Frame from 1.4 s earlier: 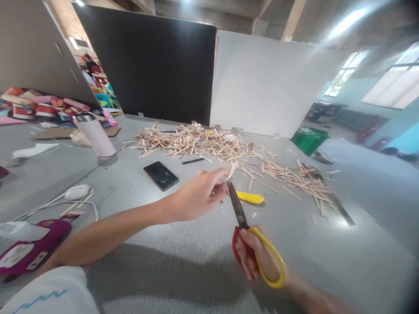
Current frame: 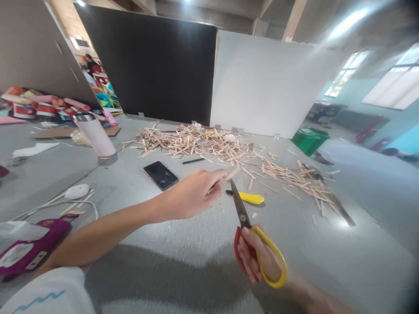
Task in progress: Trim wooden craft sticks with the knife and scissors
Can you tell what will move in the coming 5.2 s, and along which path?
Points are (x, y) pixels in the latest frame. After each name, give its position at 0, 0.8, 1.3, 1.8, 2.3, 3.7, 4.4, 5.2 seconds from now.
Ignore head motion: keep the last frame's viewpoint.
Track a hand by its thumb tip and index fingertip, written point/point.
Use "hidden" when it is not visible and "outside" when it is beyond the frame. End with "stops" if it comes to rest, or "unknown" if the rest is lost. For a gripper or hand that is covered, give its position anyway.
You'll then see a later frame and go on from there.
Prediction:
left hand: (220, 186)/(217, 194) (222, 185)/(226, 190) (220, 188)/(225, 193) (218, 189)/(218, 196) (215, 188)/(225, 189) (219, 188)/(221, 195) (219, 188)/(223, 195) (213, 188)/(223, 187)
right hand: (239, 226)/(247, 261) (237, 232)/(242, 261) (234, 231)/(247, 263) (231, 232)/(249, 264) (234, 232)/(251, 270) (235, 232)/(248, 263) (234, 233)/(248, 262) (231, 230)/(247, 266)

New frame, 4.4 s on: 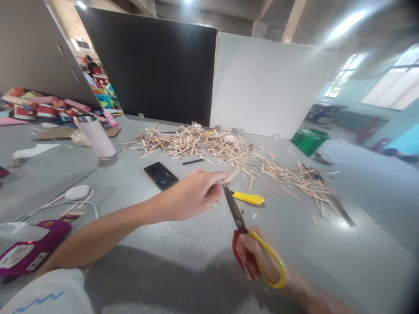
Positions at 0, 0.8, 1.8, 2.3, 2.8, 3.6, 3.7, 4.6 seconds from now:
wooden craft stick: (226, 181) (224, 183) (222, 182) (222, 182) (222, 182) (222, 183) (223, 184) (216, 170)
left hand: (219, 189)/(223, 195) (213, 188)/(224, 188) (222, 177)/(226, 168) outside unknown
right hand: (235, 233)/(248, 263) (231, 231)/(248, 267) (233, 227)/(250, 264) (233, 228)/(249, 263) (233, 227)/(248, 261) (232, 231)/(252, 271) (233, 232)/(252, 272) (237, 224)/(246, 256)

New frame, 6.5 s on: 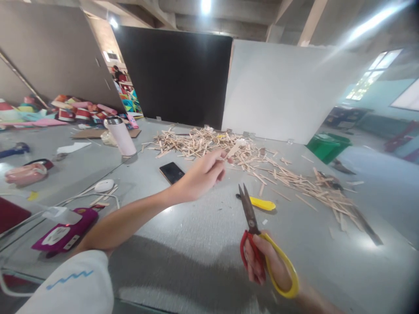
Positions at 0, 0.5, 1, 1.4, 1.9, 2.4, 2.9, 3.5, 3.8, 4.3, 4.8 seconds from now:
wooden craft stick: (227, 156) (237, 180) (239, 183) (238, 183) (238, 183) (238, 182) (238, 182) (238, 181) (231, 185) stops
left hand: (224, 162)/(231, 167) (234, 185)/(238, 187) (236, 185)/(240, 190) (236, 186)/(240, 190) (238, 188)/(240, 188) (237, 190)/(241, 186) (235, 190)/(241, 186) (236, 190)/(240, 185) (229, 195)/(234, 187) stops

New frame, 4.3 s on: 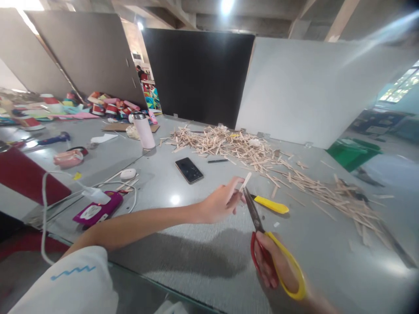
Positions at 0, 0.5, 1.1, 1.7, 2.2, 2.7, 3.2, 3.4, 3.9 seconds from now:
red and yellow handled scissors: (261, 230) (261, 232) (258, 232) (258, 233) (262, 225) (268, 226) (262, 233) stops
wooden craft stick: (243, 185) (242, 185) (240, 185) (239, 185) (248, 172) (250, 173) (246, 182) stops
left hand: (242, 195)/(246, 189) (241, 194)/(245, 188) (240, 193)/(245, 186) (239, 194)/(244, 187) (245, 183)/(251, 175) (249, 185)/(255, 175) (244, 192)/(250, 185) stops

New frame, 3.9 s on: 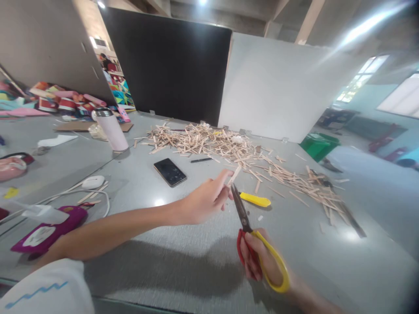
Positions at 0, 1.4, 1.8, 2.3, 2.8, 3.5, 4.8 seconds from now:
red and yellow handled scissors: (247, 229) (248, 228) (247, 226) (246, 221) (248, 228) stops
right hand: (240, 231)/(247, 263) (240, 227)/(248, 264) (239, 227)/(251, 265) (239, 221)/(248, 256) (240, 227)/(248, 259) (241, 229)/(251, 262) (244, 228)/(249, 262)

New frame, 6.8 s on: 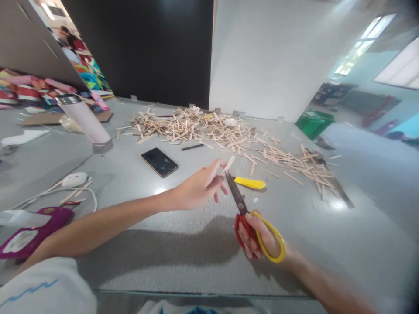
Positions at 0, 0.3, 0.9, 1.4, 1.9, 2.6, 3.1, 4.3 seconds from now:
left hand: (225, 177)/(227, 174) (223, 177)/(227, 173) (223, 178)/(227, 174) (223, 180)/(226, 175) (222, 178)/(227, 171) (220, 167)/(218, 175) (220, 172)/(218, 178) (219, 171)/(225, 178)

